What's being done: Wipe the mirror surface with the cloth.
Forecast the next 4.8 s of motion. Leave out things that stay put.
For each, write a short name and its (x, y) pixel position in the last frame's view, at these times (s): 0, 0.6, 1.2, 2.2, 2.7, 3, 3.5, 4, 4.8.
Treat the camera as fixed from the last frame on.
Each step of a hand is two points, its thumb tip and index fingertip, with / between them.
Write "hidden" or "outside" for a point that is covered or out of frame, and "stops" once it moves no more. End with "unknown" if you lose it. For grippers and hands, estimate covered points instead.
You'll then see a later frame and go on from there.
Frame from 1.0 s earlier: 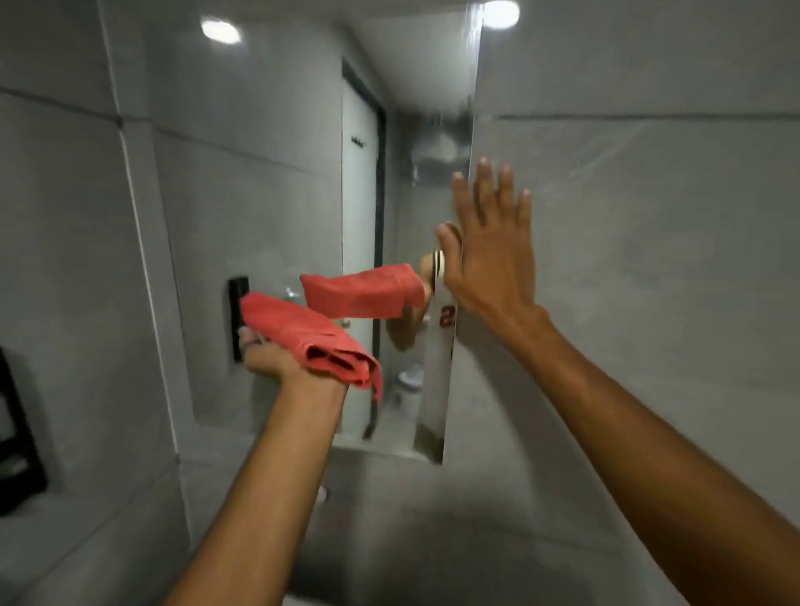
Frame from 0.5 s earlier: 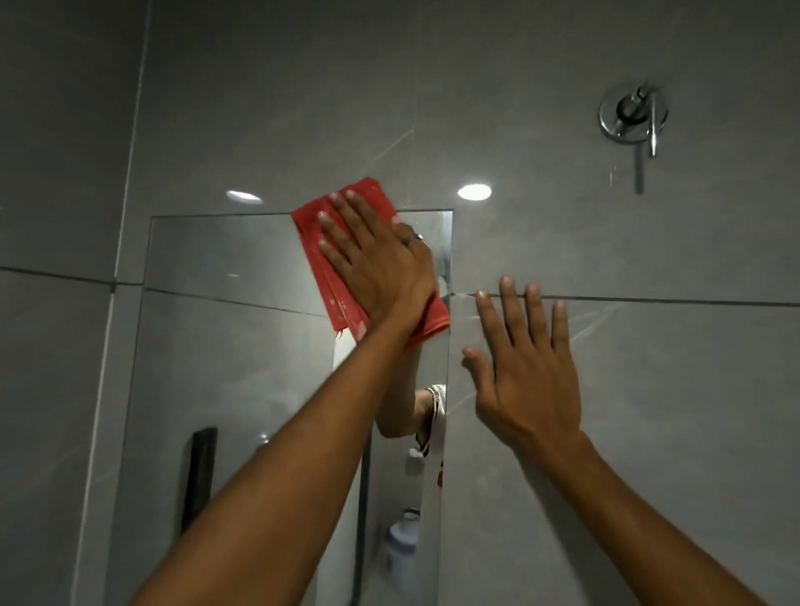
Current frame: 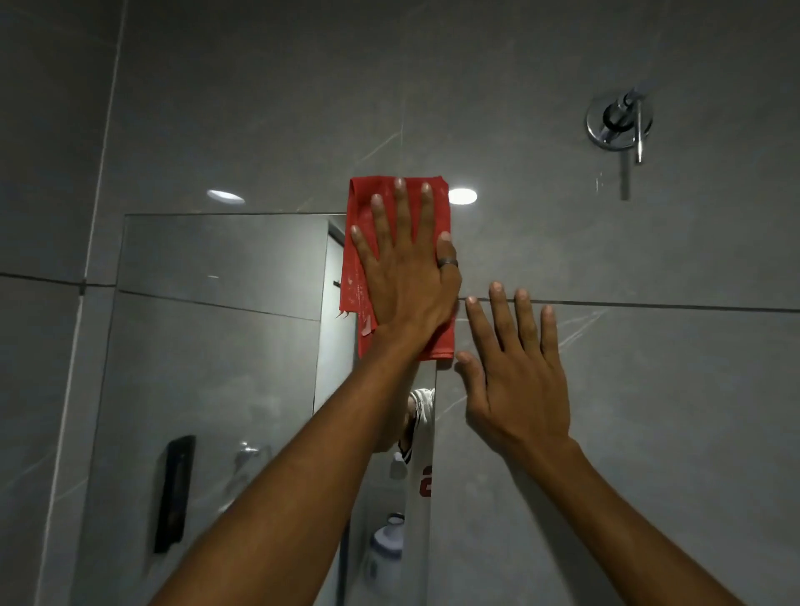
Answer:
red cloth: (399, 266) (401, 273) (389, 603) (388, 269) (228, 270) (147, 267) (124, 508) outside (381, 540)
left hand: (443, 237)/(411, 193) (445, 245)/(418, 200) (436, 594)/(411, 533) (441, 258)/(416, 208) (261, 251)/(241, 208) (166, 237)/(141, 202) (154, 489)/(128, 443) (146, 581)/(115, 548) (435, 519)/(404, 461)
right hand: (463, 352)/(482, 297) (467, 359)/(484, 306) (456, 503)/(477, 444) (447, 290)/(470, 242) (288, 291)/(306, 239) (228, 300)/(246, 248) (177, 436)/(198, 372) (234, 556)/(250, 481) (453, 516)/(458, 445)

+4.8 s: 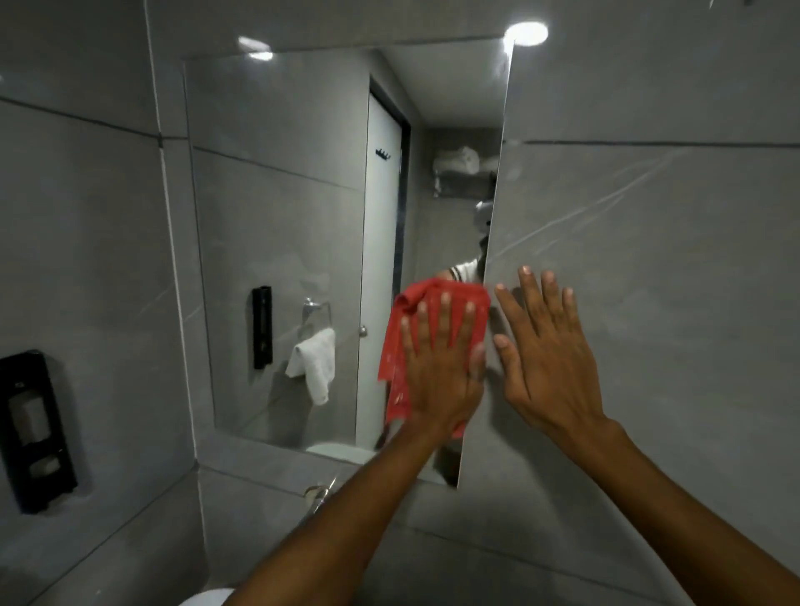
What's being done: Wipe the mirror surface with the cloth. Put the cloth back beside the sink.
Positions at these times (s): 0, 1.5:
red cloth: (435, 354) outside
left hand: (480, 342)/(456, 297) outside
right hand: (498, 330)/(507, 280) outside

